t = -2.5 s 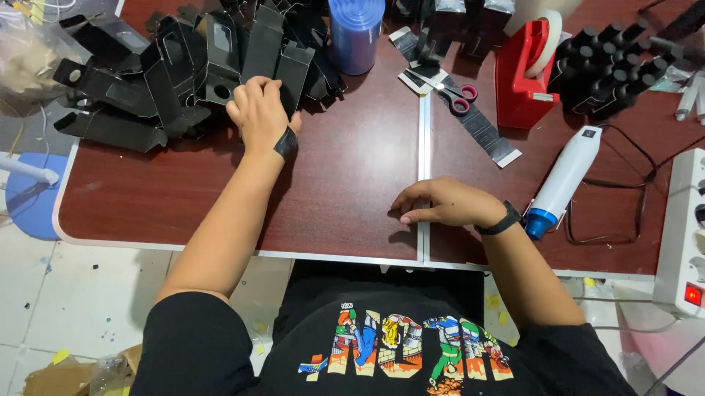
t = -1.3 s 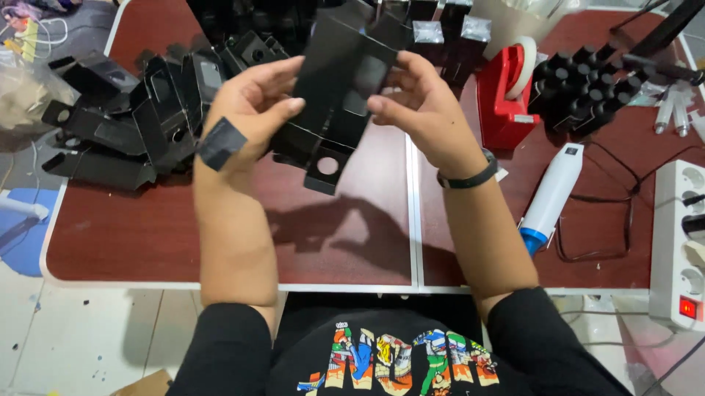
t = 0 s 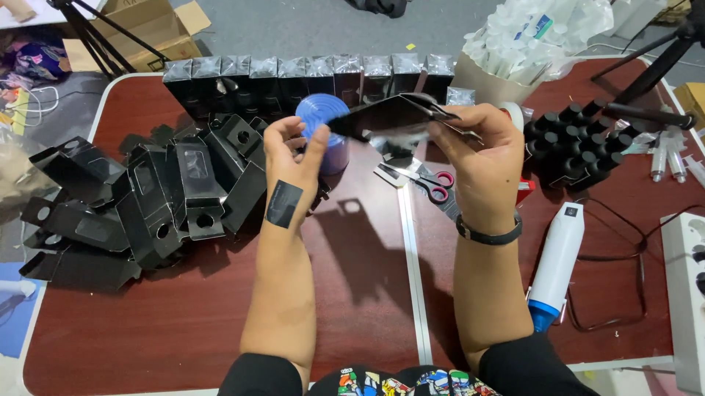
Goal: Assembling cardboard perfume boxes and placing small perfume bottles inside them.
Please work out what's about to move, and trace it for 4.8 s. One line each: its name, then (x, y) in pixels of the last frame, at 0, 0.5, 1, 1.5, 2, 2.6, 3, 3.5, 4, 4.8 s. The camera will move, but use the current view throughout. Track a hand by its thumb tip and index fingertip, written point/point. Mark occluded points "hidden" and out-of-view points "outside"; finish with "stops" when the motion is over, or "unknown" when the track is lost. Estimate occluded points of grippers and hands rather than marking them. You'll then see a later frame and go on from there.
black cardboard perfume box: (388, 117) (343, 149) (369, 151) (385, 156) (390, 171) (393, 166) (393, 165) (392, 162) (381, 178) (377, 189)
left hand: (324, 130)/(298, 124) (286, 109)/(374, 107) (346, 178)/(342, 149) (362, 195)/(406, 151) (392, 222)/(388, 139) (390, 237)/(380, 131) (408, 207)/(382, 121) (402, 200)/(375, 117) (392, 233)/(378, 124) (352, 168)/(354, 157)
right hand: (434, 120)/(451, 118) (381, 213)/(371, 198) (383, 170)/(414, 97) (398, 161)/(409, 142) (418, 162)/(405, 142) (432, 154)/(428, 138) (439, 150)/(428, 136) (443, 149)/(426, 133) (411, 207)/(413, 176) (407, 209)/(398, 176)

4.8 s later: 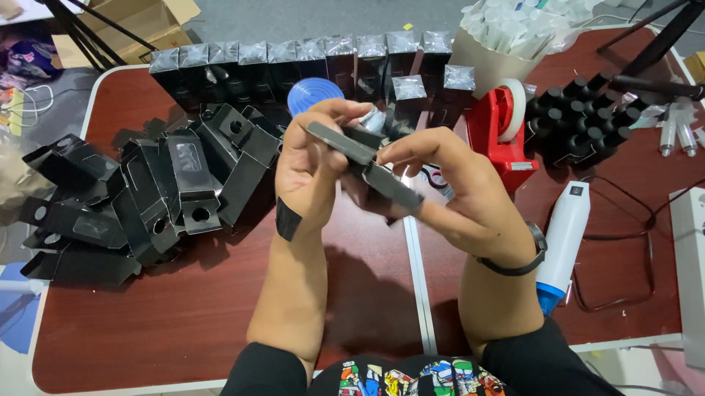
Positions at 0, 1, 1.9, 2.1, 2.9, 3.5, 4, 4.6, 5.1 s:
black cardboard perfume box: (367, 171) (378, 149) (372, 158) (372, 161) (359, 180) (386, 177) (367, 177) (400, 201) (406, 244)
left hand: (338, 150)/(341, 138) (406, 163)/(347, 96) (391, 188)/(367, 131) (389, 179)/(376, 143) (358, 159)/(359, 163) (392, 208)/(355, 160) (357, 187)/(361, 166) (399, 218)/(341, 174) (371, 225)/(360, 178)
right hand: (399, 191)/(389, 156) (424, 136)/(418, 120) (391, 163)/(386, 120) (385, 156)/(386, 111) (384, 180)/(374, 164) (409, 197)/(408, 172) (360, 255)/(388, 188) (407, 233)/(448, 192) (421, 227)/(438, 174)

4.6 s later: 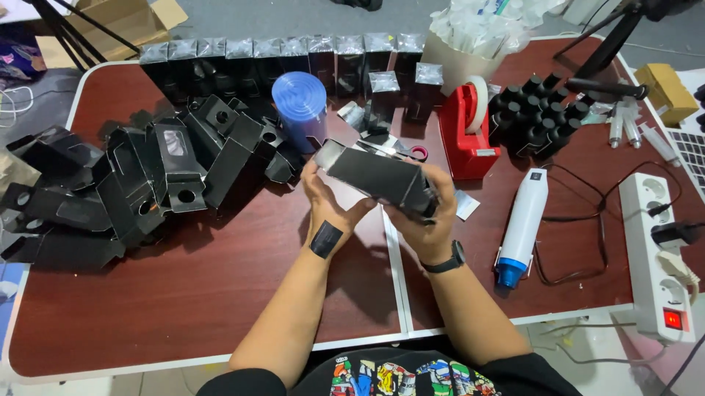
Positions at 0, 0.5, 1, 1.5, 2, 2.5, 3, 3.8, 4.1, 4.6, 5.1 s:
black cardboard perfume box: (374, 178) (380, 216) (368, 192) (364, 186) (365, 198) (370, 191) (365, 190) (367, 188) (364, 192) (359, 191) (359, 189)
left hand: (374, 197)/(321, 157) (347, 198)/(338, 159) (359, 187)/(342, 151) (372, 199)/(351, 161) (348, 192)/(362, 168) (372, 205)/(356, 165) (373, 204)/(367, 175) (368, 204)/(366, 183) (370, 208)/(371, 190) (363, 200)/(361, 185) (371, 206)/(368, 185)
right hand: (379, 203)/(415, 165) (393, 199)/(408, 152) (379, 192)/(407, 159) (388, 190)/(393, 162) (389, 188)/(397, 186) (382, 194)/(395, 185) (384, 206)/(389, 207) (382, 199)/(382, 168) (383, 205)/(387, 151) (380, 193)/(380, 194) (378, 185)/(380, 184)

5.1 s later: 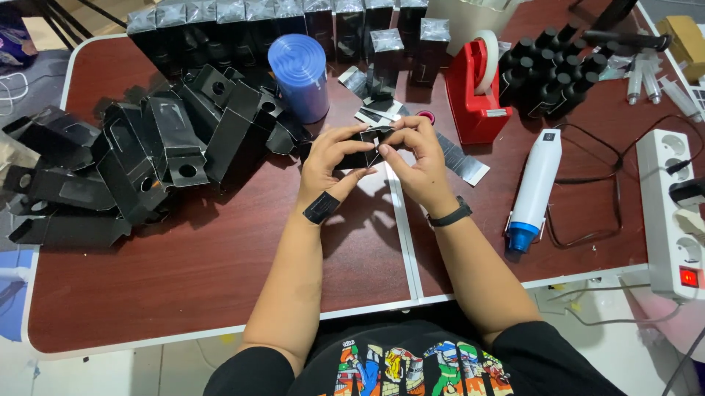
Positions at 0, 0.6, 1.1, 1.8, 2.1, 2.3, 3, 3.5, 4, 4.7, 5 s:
left hand: (377, 168)/(373, 145) (377, 172)/(375, 154) (375, 173)/(371, 147) (365, 169)/(364, 140) (367, 168)/(365, 140) (368, 168)/(365, 139) (360, 164)/(351, 133) (371, 172)/(362, 141) stops
right hand: (383, 147)/(385, 146) (382, 149)/(380, 147) (387, 140)/(398, 121) (393, 147)/(378, 147) (396, 147)/(376, 149) (399, 145)/(374, 148) (403, 146)/(414, 121) (381, 152)/(383, 132) (384, 150)/(386, 130) (380, 151)/(377, 142) (379, 151)/(375, 143)

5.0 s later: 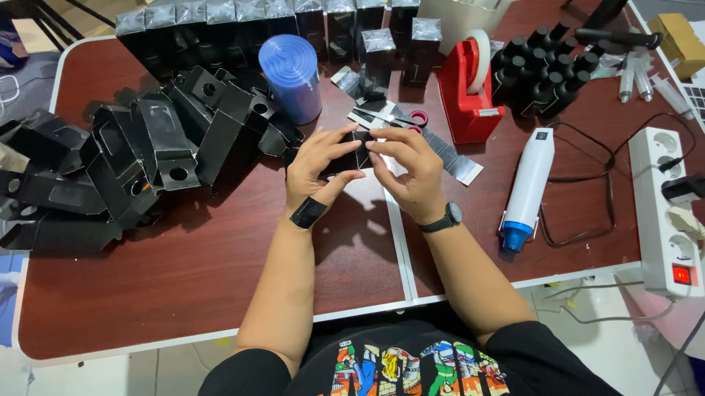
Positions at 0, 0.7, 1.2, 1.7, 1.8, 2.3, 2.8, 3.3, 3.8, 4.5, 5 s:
black cardboard perfume box: (351, 153) (349, 151) (350, 150) (350, 149) (350, 149) (350, 147) (352, 150) (365, 133) (367, 110) (359, 126) (358, 132)
left hand: (367, 171)/(359, 143) (366, 170)/(356, 139) (361, 169)/(351, 137) (356, 165)/(344, 134) (357, 166)/(345, 134) (356, 163)/(343, 129) (356, 171)/(335, 117) (338, 142)/(346, 118) (326, 139)/(333, 114) (350, 151)/(336, 122) (351, 155)/(336, 114)
right hand: (371, 152)/(367, 143) (371, 152)/(368, 140) (377, 155)/(369, 136) (380, 165)/(384, 126) (371, 169)/(361, 136) (369, 173)/(373, 126) (353, 170)/(369, 122) (373, 154)/(361, 134) (364, 172)/(393, 96) (365, 151)/(374, 115) (359, 160)/(370, 120)

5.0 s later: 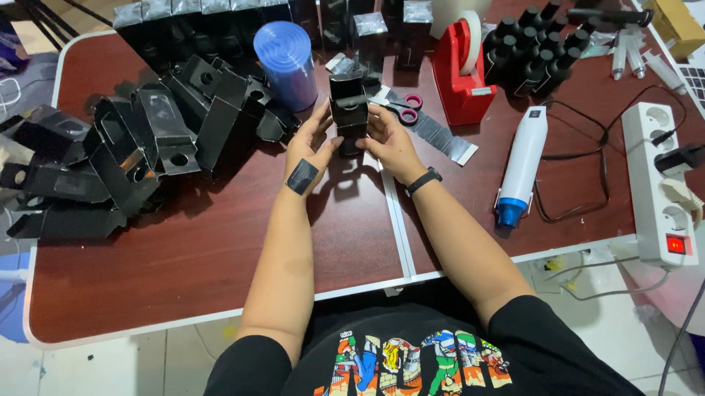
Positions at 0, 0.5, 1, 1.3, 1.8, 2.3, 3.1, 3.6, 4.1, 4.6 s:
black cardboard perfume box: (350, 113) (347, 119) (346, 113) (343, 108) (337, 87) (336, 96) stops
small black perfume bottle: (557, 69) (557, 69) (557, 69) (557, 69) (557, 69) (557, 69) (557, 69) (557, 69) (561, 72) (603, 52)
left hand: (345, 137)/(329, 97) (335, 137)/(323, 100) (341, 144)/(324, 108) (341, 139)/(326, 110) (338, 127)/(325, 110) (325, 125)/(323, 114) (343, 134)/(312, 116) (347, 154)/(315, 133) (378, 175)/(370, 162) (371, 171)/(369, 159)
right hand: (354, 143)/(363, 104) (351, 146)/(359, 103) (348, 150)/(353, 110) (347, 144)/(354, 107) (351, 128)/(357, 104) (351, 124)/(357, 110) (381, 107)/(374, 102) (502, 84)/(504, 73) (567, 65)/(581, 41) (661, 19)/(669, 15)

